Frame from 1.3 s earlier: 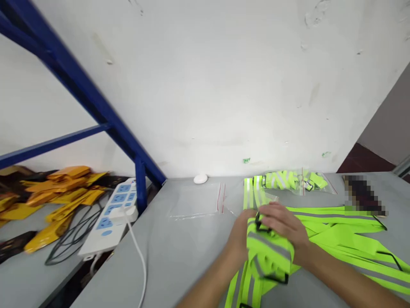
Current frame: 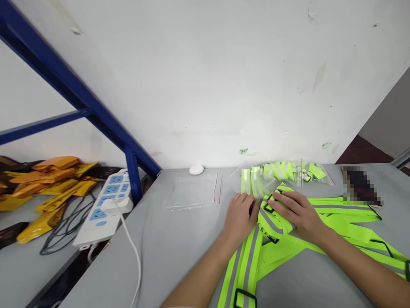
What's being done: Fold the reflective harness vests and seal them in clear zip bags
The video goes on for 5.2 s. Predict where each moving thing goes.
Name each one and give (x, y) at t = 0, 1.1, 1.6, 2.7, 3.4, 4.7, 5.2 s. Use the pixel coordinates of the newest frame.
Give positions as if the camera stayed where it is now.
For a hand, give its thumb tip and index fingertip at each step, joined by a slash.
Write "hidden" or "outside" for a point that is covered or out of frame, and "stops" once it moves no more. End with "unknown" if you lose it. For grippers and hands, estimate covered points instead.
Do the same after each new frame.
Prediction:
folded neon reflective vest: (275, 216) (273, 210) (273, 206) (278, 206) (282, 204) (284, 213) (285, 207)
clear zip bag: (249, 187) (236, 216) (242, 210) (250, 219) (255, 222) (268, 272) (276, 264)
left hand: (256, 203)/(256, 209) (279, 221)/(274, 210) (275, 215)/(266, 191) (281, 221)/(270, 193) (276, 223)/(268, 194) (272, 202)/(267, 208) (279, 233)/(275, 191)
right hand: (290, 211)/(269, 201) (281, 209)/(267, 191) (279, 206)/(270, 194) (277, 208)/(273, 200) (282, 209)/(278, 210) (285, 212)/(288, 224) (290, 207)/(287, 213)

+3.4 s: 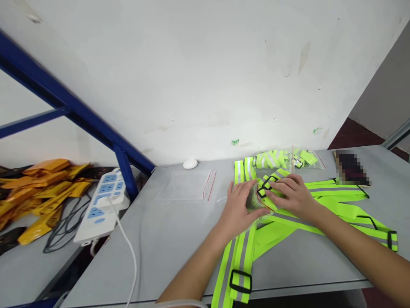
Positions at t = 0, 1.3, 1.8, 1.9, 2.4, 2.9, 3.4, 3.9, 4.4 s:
folded neon reflective vest: (272, 190) (272, 197) (273, 192) (274, 192) (273, 193) (263, 206) (260, 215) (261, 194) (270, 210)
clear zip bag: (242, 207) (250, 246) (258, 241) (258, 235) (251, 234) (242, 235) (242, 254) (255, 237) (277, 223)
left hand: (267, 208)/(258, 182) (259, 188)/(256, 195) (266, 216)/(265, 178) unknown
right hand: (272, 194)/(268, 196) (274, 197)/(275, 208) (279, 192)/(274, 197) (280, 189)/(277, 196) (275, 196)/(272, 201) (269, 204)/(271, 213) (271, 214)/(266, 218) (279, 201)/(276, 195) (279, 186)/(278, 189)

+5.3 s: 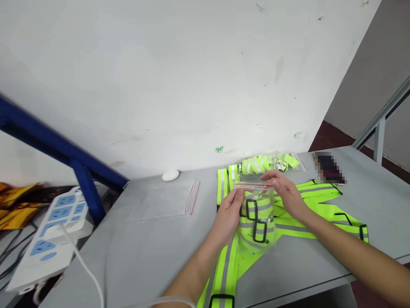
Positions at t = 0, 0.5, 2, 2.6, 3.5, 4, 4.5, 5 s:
folded neon reflective vest: (257, 218) (254, 218) (262, 200) (276, 206) (276, 200) (267, 203) (241, 195) (244, 197)
clear zip bag: (257, 218) (255, 216) (262, 199) (276, 203) (276, 199) (270, 200) (246, 191) (245, 194)
left hand: (244, 186)/(251, 187) (251, 177)/(257, 179) (248, 169)/(252, 172) (271, 179)/(273, 178) (264, 182)/(266, 187) (246, 175)/(247, 181) (223, 157)/(221, 163) (218, 166)/(220, 168)
right hand: (269, 184)/(262, 193) (262, 202)/(259, 204) (274, 172)/(279, 179) (277, 179)/(276, 180) (277, 184)/(277, 189) (303, 178)/(303, 185) (293, 174)/(291, 171) (272, 180)/(276, 186)

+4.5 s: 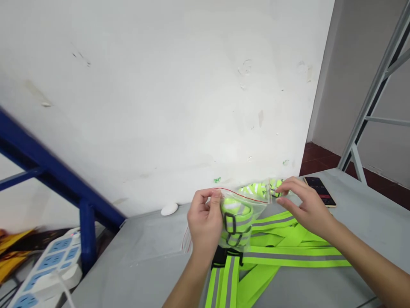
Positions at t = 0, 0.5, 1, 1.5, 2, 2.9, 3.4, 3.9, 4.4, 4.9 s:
folded neon reflective vest: (236, 222) (237, 224) (235, 224) (238, 225) (234, 225) (236, 228) (235, 231) (237, 230) (264, 185) (265, 182)
clear zip bag: (240, 218) (238, 221) (236, 223) (238, 224) (235, 224) (236, 226) (236, 229) (238, 229) (263, 186) (268, 182)
left hand: (219, 190)/(218, 195) (216, 198)/(217, 199) (239, 212)/(235, 199) (243, 214)/(246, 210) (227, 215)/(213, 194) (228, 214)/(230, 215) (230, 217)/(233, 218) (229, 218)/(233, 210) (246, 228)/(233, 208) (258, 238)/(253, 219)
right hand: (276, 199)/(276, 196) (260, 206)/(264, 211) (253, 210)/(257, 218) (251, 211)/(253, 216) (247, 214)/(249, 217) (246, 213)/(248, 216) (238, 218)/(242, 219) (235, 215)/(237, 222) (277, 169)/(279, 176) (258, 192)/(257, 179)

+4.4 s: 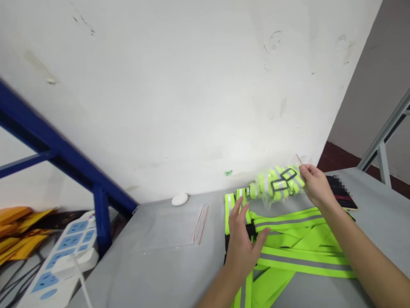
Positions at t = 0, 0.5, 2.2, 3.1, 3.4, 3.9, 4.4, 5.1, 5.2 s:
neon reflective harness vest with black buckle: (285, 244) (285, 244) (255, 242) (254, 245) (254, 242) (253, 242) (251, 241) (250, 249) (250, 247)
left hand: (264, 227)/(250, 205) (274, 237)/(267, 216) (254, 269)/(243, 242) (238, 237)/(242, 223) (245, 245)/(241, 224) (239, 250)/(244, 223) (234, 232)/(248, 225) (246, 246)/(251, 235) (246, 246)/(251, 235)
right hand: (299, 166)/(298, 174) (272, 189)/(271, 175) unknown

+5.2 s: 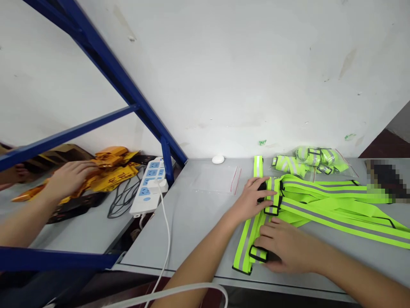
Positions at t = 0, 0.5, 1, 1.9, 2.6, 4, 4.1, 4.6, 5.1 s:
neon reflective harness vest with black buckle: (275, 204) (278, 196) (279, 195) (277, 189) (277, 197) (290, 197) stops
left hand: (271, 202)/(277, 195) (263, 201)/(276, 206) (260, 207)/(271, 192) (262, 200)/(276, 195) (266, 195)/(277, 187) (273, 207)/(284, 197) (274, 208)/(284, 198) (277, 211)/(281, 209) (278, 208)/(281, 206)
right hand: (265, 267)/(259, 253) (278, 184)/(287, 193) (275, 181)/(281, 187) (282, 205)/(274, 197) (289, 212)/(275, 203) (287, 212)/(287, 202) (290, 210)/(288, 203) (289, 193)/(293, 203) (286, 198)/(287, 201)

